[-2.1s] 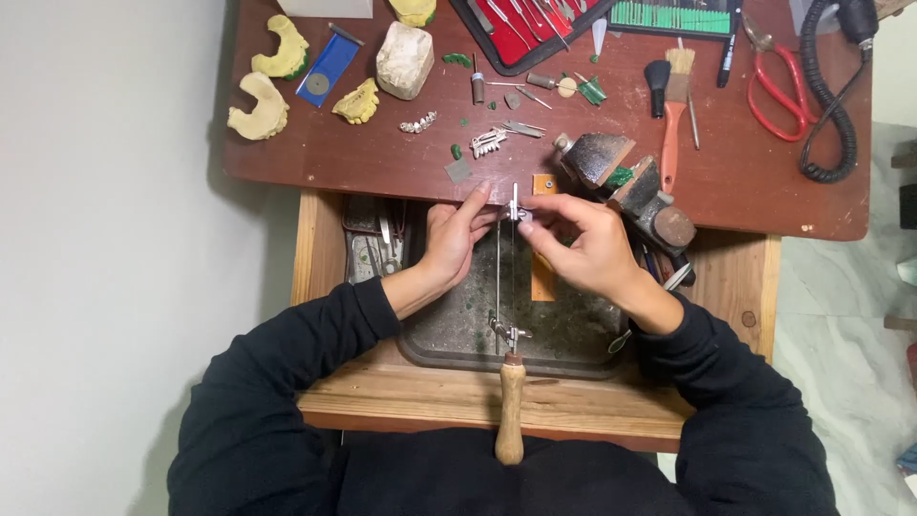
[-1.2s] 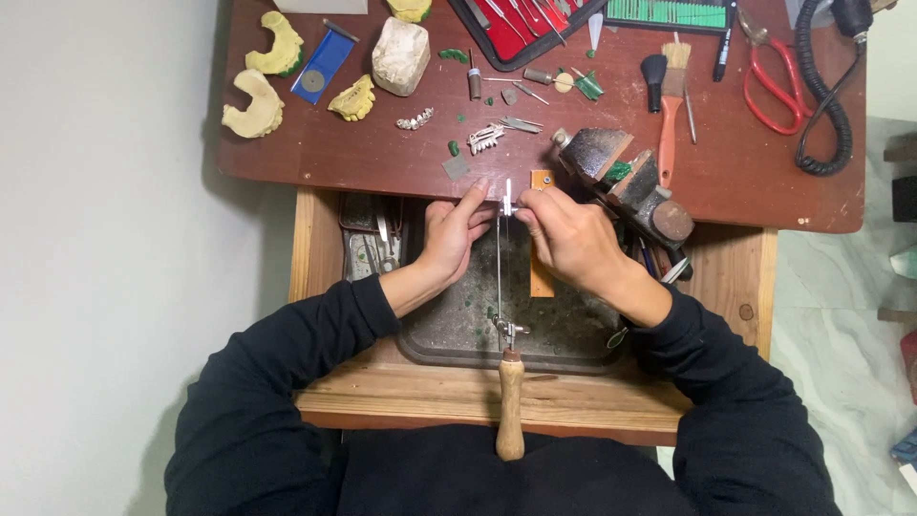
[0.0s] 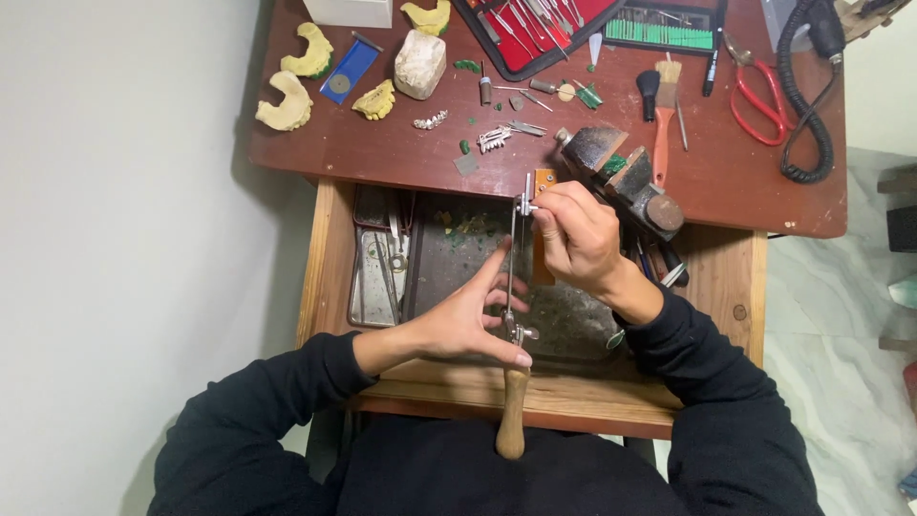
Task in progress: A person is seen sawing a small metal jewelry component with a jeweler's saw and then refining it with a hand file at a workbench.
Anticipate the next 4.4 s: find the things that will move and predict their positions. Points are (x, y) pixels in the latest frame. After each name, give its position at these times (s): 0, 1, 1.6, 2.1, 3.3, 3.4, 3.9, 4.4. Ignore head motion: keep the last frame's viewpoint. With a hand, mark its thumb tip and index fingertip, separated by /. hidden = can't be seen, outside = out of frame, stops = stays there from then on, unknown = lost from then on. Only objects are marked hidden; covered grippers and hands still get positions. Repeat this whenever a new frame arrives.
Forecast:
jeweler's saw with wooden handle: (513, 318) (543, 354) (543, 338) (545, 335) (503, 323) (505, 322) (496, 306) (494, 301)
left hand: (526, 371)/(505, 238) (550, 414)/(539, 254) (567, 385)/(546, 223) (570, 391)/(559, 233) (511, 363)/(497, 257) (512, 362)/(499, 256) (503, 348)/(487, 245) (505, 341)/(487, 246)
right hand: (540, 209)/(531, 209) (568, 392)/(557, 366) (580, 367)/(575, 196) (571, 347)/(569, 209) (533, 243)/(528, 222) (529, 225)/(532, 212) (520, 289)/(526, 292) (502, 303)/(512, 335)

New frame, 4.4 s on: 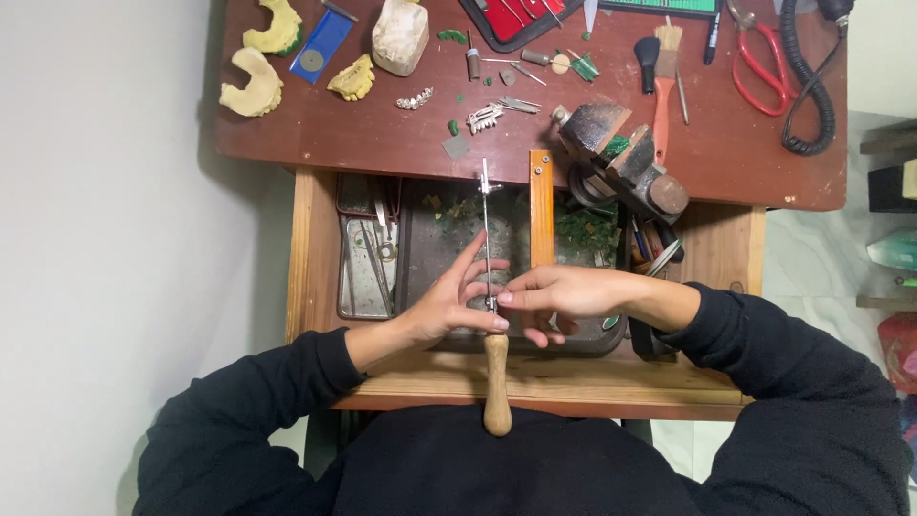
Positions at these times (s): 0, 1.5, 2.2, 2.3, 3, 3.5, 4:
left hand: (505, 333)/(481, 233) (500, 355)/(487, 375) (506, 355)/(502, 373) (505, 355)/(502, 374) (494, 347)/(497, 372) (454, 160)/(450, 155) (458, 147)/(440, 144)
right hand: (500, 296)/(511, 327) (501, 315)/(523, 329) (517, 306)/(516, 294) (518, 305)/(523, 297) (531, 308)/(520, 308) (533, 311)/(526, 311) (533, 309)/(530, 310)

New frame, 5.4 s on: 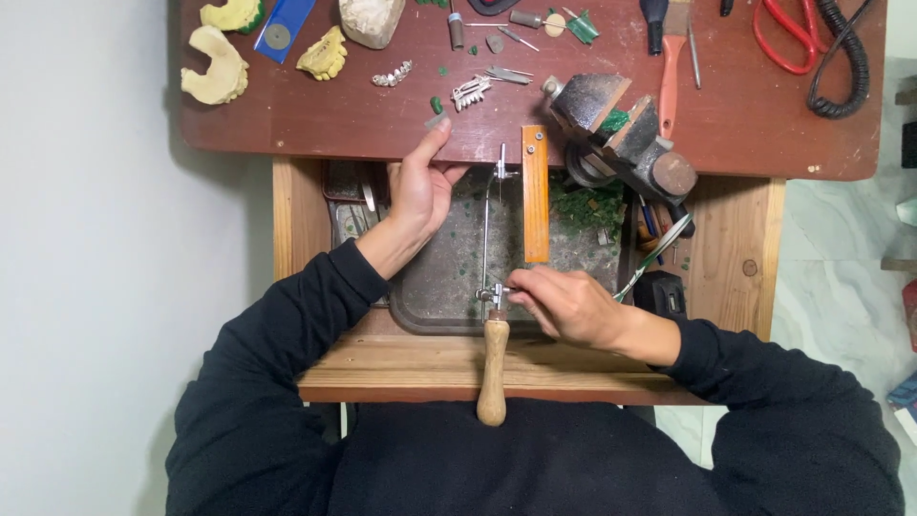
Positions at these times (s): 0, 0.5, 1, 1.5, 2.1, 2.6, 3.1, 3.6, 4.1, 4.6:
jeweler's saw with wooden handle: (490, 285) (490, 286) (487, 288) (490, 288) (495, 292) (492, 309) (648, 411) (663, 424) (501, 334) (508, 347)
left hand: (443, 127)/(430, 123) (446, 125)/(428, 123) (446, 124)/(428, 121) (447, 125)/(432, 124) (490, 226)/(469, 204) (461, 251)/(476, 202) (491, 328)/(517, 280) (562, 427)/(612, 334) (498, 367)/(524, 329) (521, 384)/(520, 354)
right hand: (513, 295)/(504, 283) (514, 296)/(506, 287) (514, 296)/(502, 285) (514, 295)/(499, 292) (511, 304)/(498, 296) (534, 412)/(517, 416) outside outside (614, 295)/(603, 313) (599, 338)/(578, 360)

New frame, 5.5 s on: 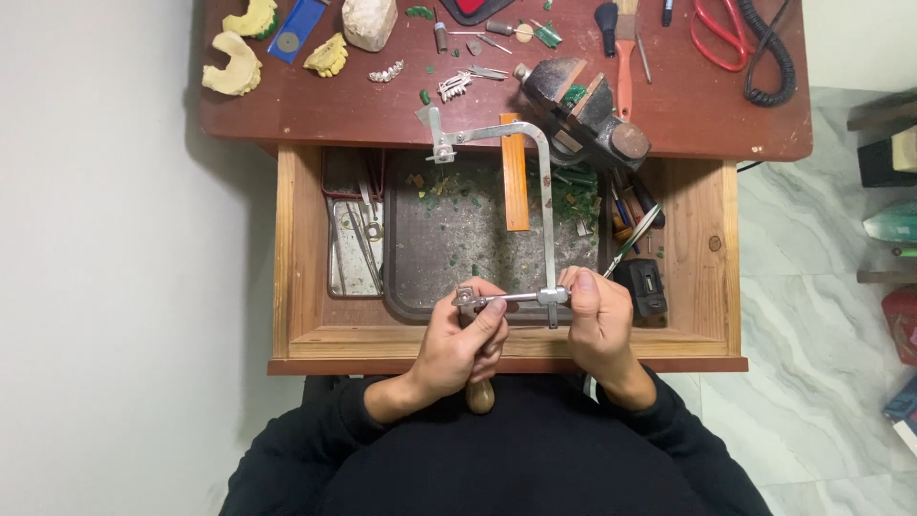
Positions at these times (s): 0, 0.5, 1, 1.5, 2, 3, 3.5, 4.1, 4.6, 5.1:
jeweler's saw with wooden handle: (499, 291) (499, 291) (507, 291) (493, 268) (502, 268) (531, 322) (529, 324) stops
left hand: (498, 296)/(512, 303) (513, 301)/(522, 305) (508, 295)/(520, 306) (496, 273)/(508, 283) (508, 282)/(516, 284) (538, 351)/(541, 317) (531, 338)/(542, 325) (528, 351)/(544, 330) (509, 355)/(538, 328) (511, 349)/(540, 331)
right hand: (588, 269)/(568, 311) (593, 253)/(576, 304) (614, 292)/(584, 315) (559, 343)/(594, 248) (545, 291)/(541, 261) (535, 333)/(531, 309) (567, 282)/(558, 274) (546, 299)/(531, 292) (563, 282)/(524, 271) (543, 296)/(517, 282)

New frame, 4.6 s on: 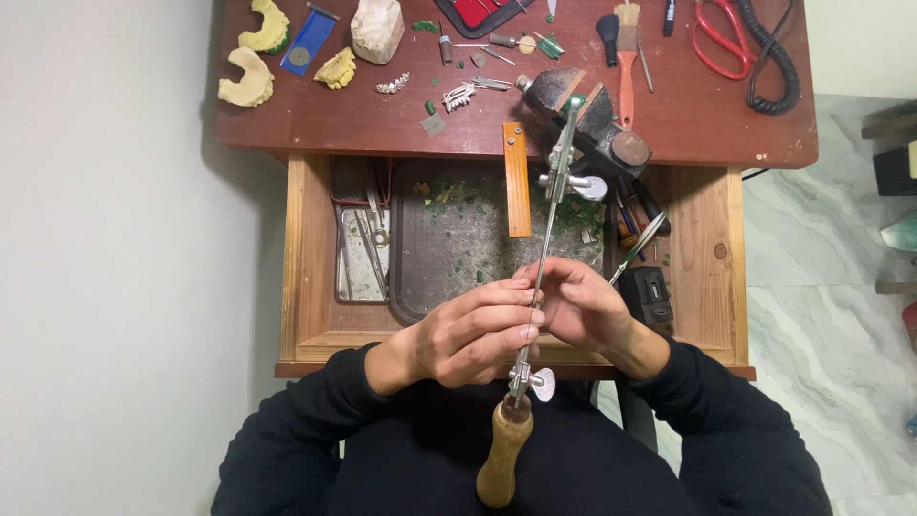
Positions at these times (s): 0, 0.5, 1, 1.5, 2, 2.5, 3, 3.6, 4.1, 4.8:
jeweler's saw with wooden handle: (532, 330) (527, 332) (532, 331) (522, 331) (521, 331) (455, 273) (453, 249) (559, 262) (711, 310) (643, 242)
silver casting with sprue prongs: (460, 96) (460, 96) (460, 96) (460, 96) (460, 96) (460, 96) (460, 96) (460, 96) (466, 87) (538, 210)
left hand: (509, 357)/(538, 331) (511, 351)/(539, 334) (519, 347)/(541, 335) (512, 345)/(537, 331) (511, 350)/(529, 334) (516, 322)/(481, 266) (516, 307)/(473, 241) (572, 336)/(567, 263) (464, 101)/(453, 85) (534, 213)/(542, 205)
right hand: (565, 287)/(527, 276) (546, 302)/(521, 288) (564, 281)/(517, 289) (550, 289)/(523, 299) (543, 286)/(509, 285) (549, 282)/(515, 272) (543, 342)/(571, 301) (594, 474)/(616, 408) (841, 327)/(884, 226) (572, 198)/(621, 223)

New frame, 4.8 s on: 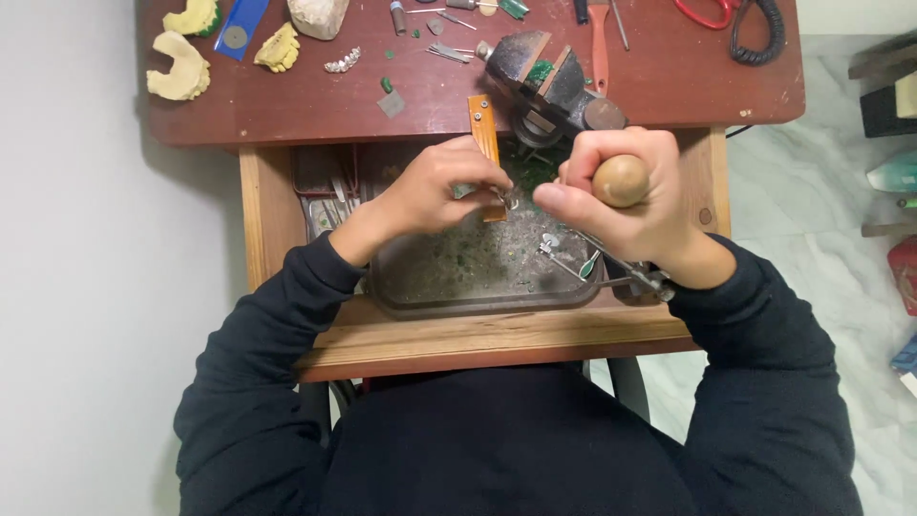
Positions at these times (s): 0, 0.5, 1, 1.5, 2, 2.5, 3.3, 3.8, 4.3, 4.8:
jeweler's saw with wooden handle: (613, 229) (581, 213) (566, 206) (564, 192) (577, 193) (575, 192) (586, 189) (588, 214) (566, 224) (569, 223)
silver casting with sprue prongs: (502, 198) (492, 195) (496, 191) (500, 187) (503, 184) (496, 192) (479, 184) (491, 189) (505, 195) (504, 192)
left hand: (503, 196)/(511, 188) (502, 207)/(500, 190) (500, 193)/(500, 192) (493, 184)/(498, 167) (495, 175)/(486, 183) (504, 202)/(504, 180) (482, 198)/(484, 186) (493, 207)/(499, 195) (494, 207)/(500, 208) (499, 223)/(498, 209)
right hand: (534, 186)/(589, 210) (493, 162)/(550, 186) (471, 171)/(526, 186) (462, 129)/(521, 152) (472, 104)/(537, 132) (474, 144)/(532, 153) (493, 153)/(555, 164) (490, 189)/(560, 197) (470, 201)/(533, 214) (474, 196)/(536, 211)

